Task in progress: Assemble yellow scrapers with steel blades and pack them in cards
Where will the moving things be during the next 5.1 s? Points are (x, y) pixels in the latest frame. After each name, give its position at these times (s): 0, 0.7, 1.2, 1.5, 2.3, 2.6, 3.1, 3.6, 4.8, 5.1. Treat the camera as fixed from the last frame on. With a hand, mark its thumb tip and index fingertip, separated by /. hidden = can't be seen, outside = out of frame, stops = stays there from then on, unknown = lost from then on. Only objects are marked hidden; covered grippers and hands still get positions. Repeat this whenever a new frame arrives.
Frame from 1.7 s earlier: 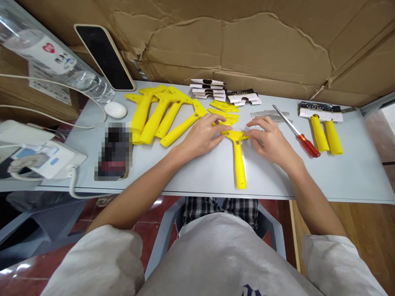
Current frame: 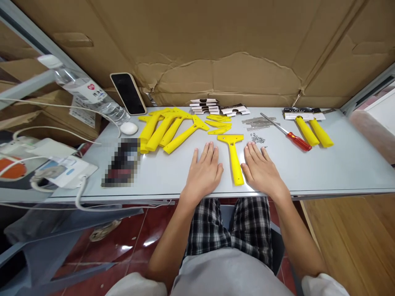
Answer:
yellow plastic scraper: (234, 155) (234, 155) (234, 155) (234, 155) (234, 155) (234, 155) (235, 156) (230, 157) (228, 149) (227, 147)
left hand: (219, 163)/(217, 147) (220, 162)/(217, 146) (221, 162)/(218, 146) (221, 162)/(217, 146) (220, 162)/(216, 146) (220, 162)/(216, 146) (235, 144)/(225, 136) (231, 151)/(224, 136) (229, 152)/(228, 144) (226, 149)/(226, 143)

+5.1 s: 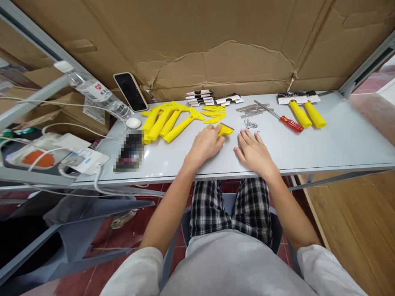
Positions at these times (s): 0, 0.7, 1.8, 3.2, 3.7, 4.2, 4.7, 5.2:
yellow plastic scraper: (220, 134) (210, 136) (207, 135) (209, 136) (208, 137) stops
small metal screw: hidden hidden hidden hidden (233, 111) (226, 120) stops
left hand: (220, 137)/(221, 132) (221, 128)/(218, 129) (217, 127)/(214, 123) (218, 129)/(214, 125) (218, 129)/(214, 125) (219, 130)/(217, 128) stops
right hand: (236, 148)/(238, 135) (235, 148)/(236, 137) (247, 123)/(244, 123) (249, 119)/(246, 121) (234, 112)/(237, 114) (221, 118)/(227, 119) (224, 121)/(227, 122) (220, 122)/(226, 118)

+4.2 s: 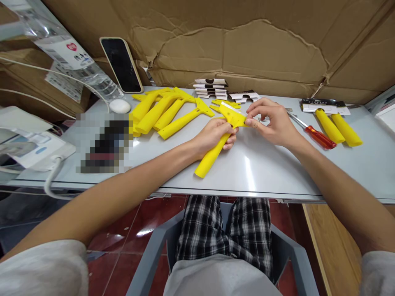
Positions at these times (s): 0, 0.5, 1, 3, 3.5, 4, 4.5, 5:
red-handled screwdriver: (307, 127) (307, 127) (307, 127) (317, 119) (313, 96) (300, 31) (288, 18) (286, 26)
small metal screw: (245, 121) (244, 123) (243, 122) (238, 114) (231, 110) (231, 112) stops
left hand: (237, 134)/(234, 131) (239, 135)/(235, 132) (237, 134)/(235, 133) (232, 126)/(228, 126) (229, 123)/(223, 122) stops
right hand: (242, 118)/(244, 120) (244, 122)/(244, 123) (240, 123)/(245, 119) (319, 124)/(333, 108) unknown

